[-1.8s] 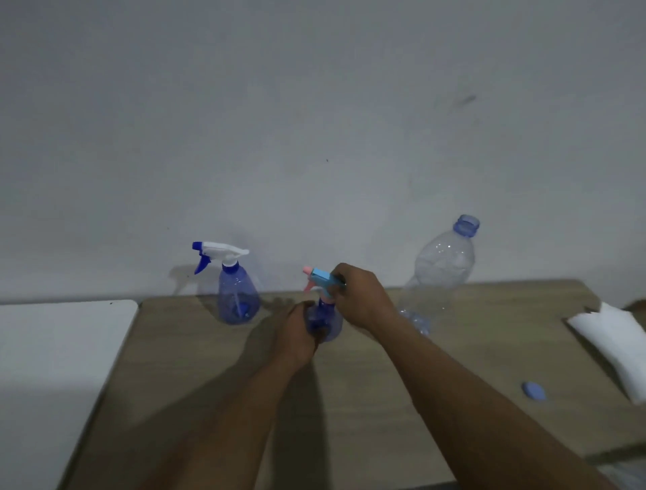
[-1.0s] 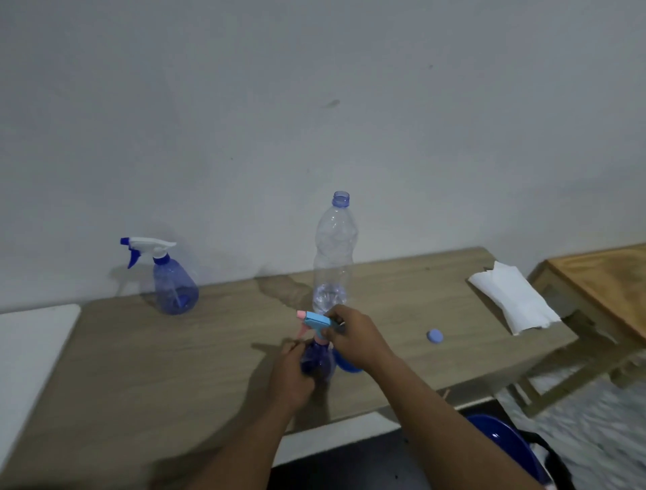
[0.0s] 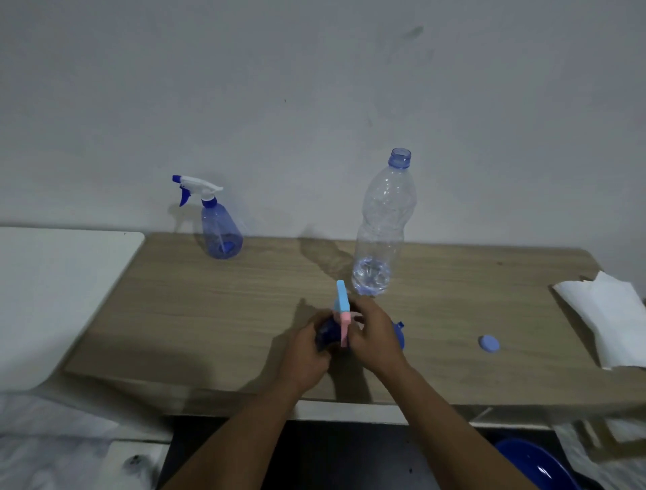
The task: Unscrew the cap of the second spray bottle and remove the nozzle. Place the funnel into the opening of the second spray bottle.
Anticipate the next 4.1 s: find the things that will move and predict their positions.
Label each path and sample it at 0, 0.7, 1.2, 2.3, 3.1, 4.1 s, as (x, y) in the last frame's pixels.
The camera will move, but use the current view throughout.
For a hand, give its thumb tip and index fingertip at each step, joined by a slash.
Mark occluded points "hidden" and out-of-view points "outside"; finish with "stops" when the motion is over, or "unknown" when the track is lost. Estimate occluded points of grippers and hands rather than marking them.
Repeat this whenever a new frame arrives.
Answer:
light blue and pink spray nozzle: (343, 304) (343, 303) (345, 305) (377, 251) (429, 333) hidden
blue plastic funnel: (399, 335) (399, 335) (399, 335) (399, 335) (399, 335) (387, 300)
left hand: (329, 348)/(339, 319) (336, 345)/(341, 315) (340, 343)/(339, 316) (341, 347)/(340, 321) stops
right hand: (337, 314)/(339, 297) (338, 311)/(339, 298) (347, 321)/(344, 295) (356, 259)/(383, 226) (433, 344)/(436, 336) (374, 304)/(381, 275)

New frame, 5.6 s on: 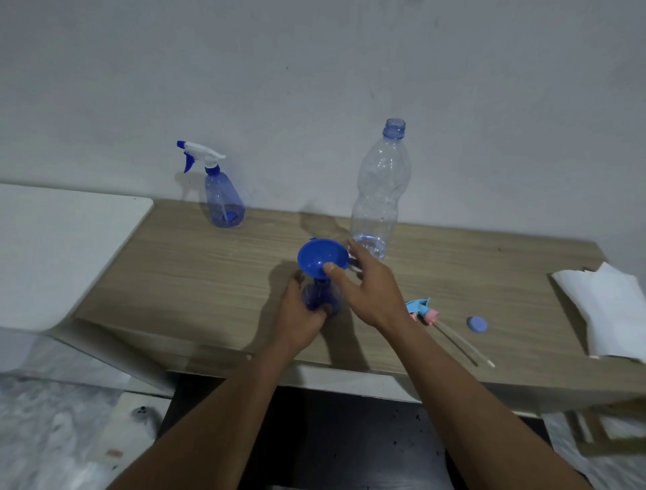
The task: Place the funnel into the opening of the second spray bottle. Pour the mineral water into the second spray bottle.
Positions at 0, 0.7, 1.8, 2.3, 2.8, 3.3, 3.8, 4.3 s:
clear plastic mineral water bottle: (381, 190) (376, 199) (439, 257) (450, 246) (457, 233) (450, 245) (401, 216) (385, 216)
left hand: (331, 310)/(312, 273) (350, 269)/(306, 234) (348, 275)/(328, 244) (348, 273)/(324, 238) (348, 273)/(324, 238) (349, 275)/(325, 238) (350, 274)/(321, 236) (350, 272)/(322, 234)
right hand: (325, 265)/(343, 239) (366, 193)/(404, 152) (405, 251)/(358, 216) (409, 250)/(360, 223) (409, 242)/(359, 218) (410, 251)/(364, 219) (391, 214)/(398, 154) (376, 217)/(415, 159)

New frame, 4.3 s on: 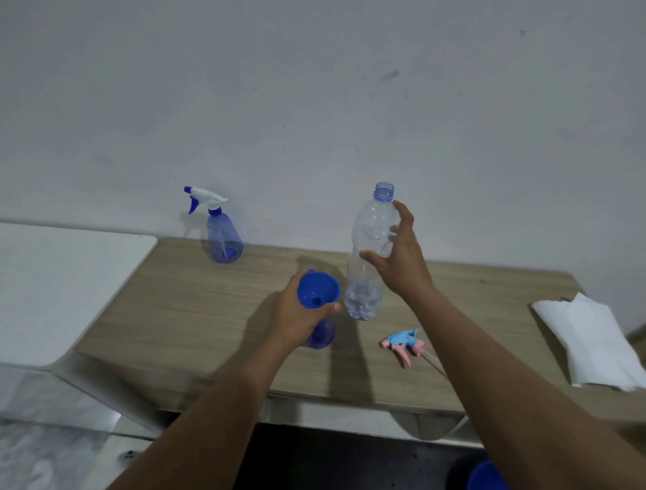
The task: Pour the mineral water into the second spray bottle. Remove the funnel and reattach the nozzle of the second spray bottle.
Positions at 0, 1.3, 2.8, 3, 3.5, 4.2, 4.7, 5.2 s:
small round blue spray bottle body: (321, 332) (318, 325) (317, 325) (317, 324) (317, 323) (315, 326) (314, 326) (302, 328)
light blue and pink spray nozzle: (403, 340) (403, 340) (402, 338) (401, 308) (325, 241) (309, 284) stops
blue plastic funnel: (318, 290) (331, 277) (352, 360) stops
left hand: (339, 305)/(314, 269) (323, 334)/(316, 316) (324, 333)/(317, 317) (324, 332)/(318, 318) (321, 334)/(314, 316) (322, 332)/(317, 318) (322, 332)/(316, 315) (313, 333)/(314, 312)
right hand: (362, 254)/(394, 204) (317, 297)/(322, 247) (406, 344)/(406, 330) (404, 316)/(407, 306) (333, 250)/(326, 225) (317, 292)/(314, 283) (311, 302)/(313, 296) (302, 302)/(311, 291)

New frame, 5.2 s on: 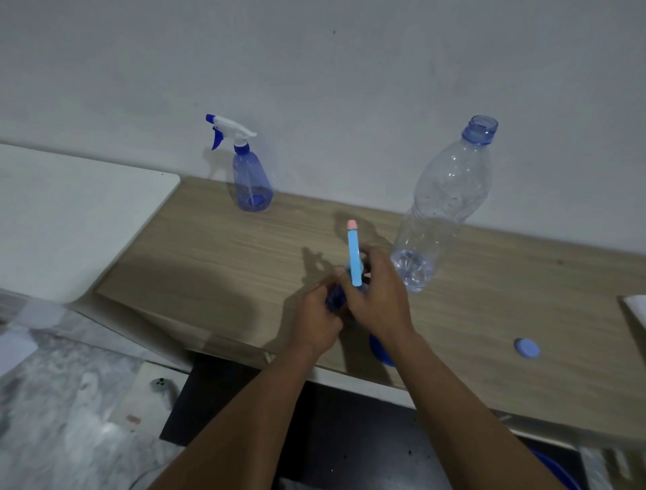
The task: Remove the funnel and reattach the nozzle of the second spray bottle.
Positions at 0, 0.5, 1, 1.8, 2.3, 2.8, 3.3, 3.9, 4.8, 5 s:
right hand: (340, 270)/(352, 258) (353, 270)/(355, 269) stops

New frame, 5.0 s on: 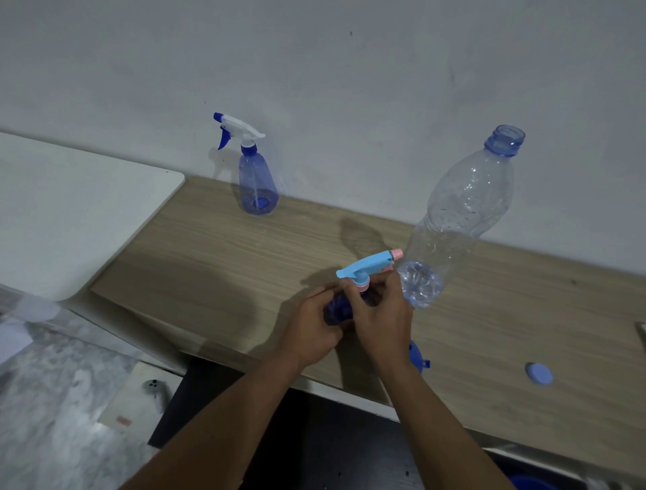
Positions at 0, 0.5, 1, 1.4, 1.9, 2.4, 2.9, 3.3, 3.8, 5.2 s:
small round blue spray bottle body: (339, 308) (340, 309) (338, 306) (337, 304) (334, 318) (331, 402) (344, 469) (336, 480) (291, 367) (317, 204)
light blue and pink spray nozzle: (366, 267) (368, 266) (361, 263) (359, 260) (358, 262) (301, 308) (284, 375) (288, 380) (259, 272) (308, 156)
left hand: (345, 322)/(352, 287) (355, 320)/(352, 285) (341, 323)/(353, 289) (344, 320)/(348, 297) (347, 337)/(342, 304) (205, 314)/(183, 279) (151, 376)/(129, 327) (149, 389)/(132, 335) (237, 366)/(234, 296) (308, 200)/(315, 193)
right hand: (346, 280)/(364, 278) (354, 282)/(357, 280) (352, 284)/(347, 284) (347, 279)/(348, 278) (344, 281)/(363, 251) (287, 323)/(288, 327) (256, 371)/(295, 388) (267, 377)/(294, 374) (249, 280)/(250, 291) (318, 165)/(320, 153)

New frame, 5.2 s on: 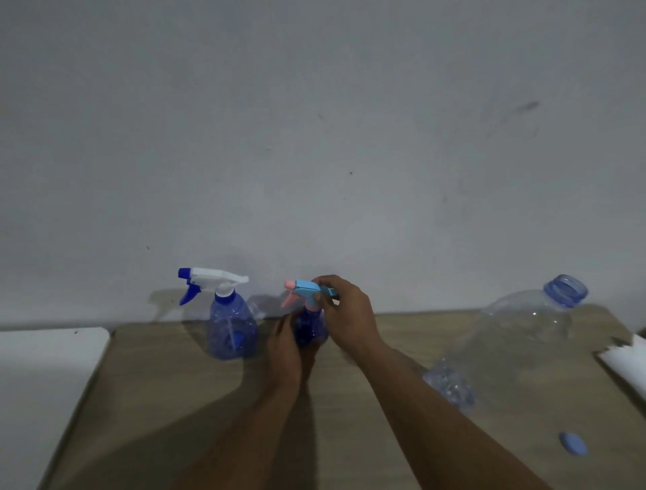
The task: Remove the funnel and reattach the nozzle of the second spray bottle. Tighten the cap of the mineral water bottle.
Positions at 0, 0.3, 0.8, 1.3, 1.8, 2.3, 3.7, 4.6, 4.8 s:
clear plastic mineral water bottle: (502, 343) (502, 343) (502, 343) (502, 343) (501, 344) (501, 355) (501, 363) stops
small blue bottle cap: (573, 443) (573, 443) (573, 443) (570, 441) (568, 440) (576, 402) (570, 283) (564, 287) (561, 287)
left hand: (303, 330)/(308, 319) (315, 337)/(302, 319) (344, 382)/(334, 349) (514, 419)/(460, 327) (535, 397)/(479, 337) (529, 400)/(483, 352) (520, 400)/(487, 357) (537, 398)/(479, 348) (539, 398)/(477, 348)
right hand: (319, 297)/(315, 282) (322, 309)/(334, 275) (375, 389)/(385, 357) (557, 458)/(566, 431) (587, 456)/(579, 421) (602, 421)/(587, 406) (606, 300)/(582, 298) (592, 301)/(565, 291) (584, 304)/(570, 294)

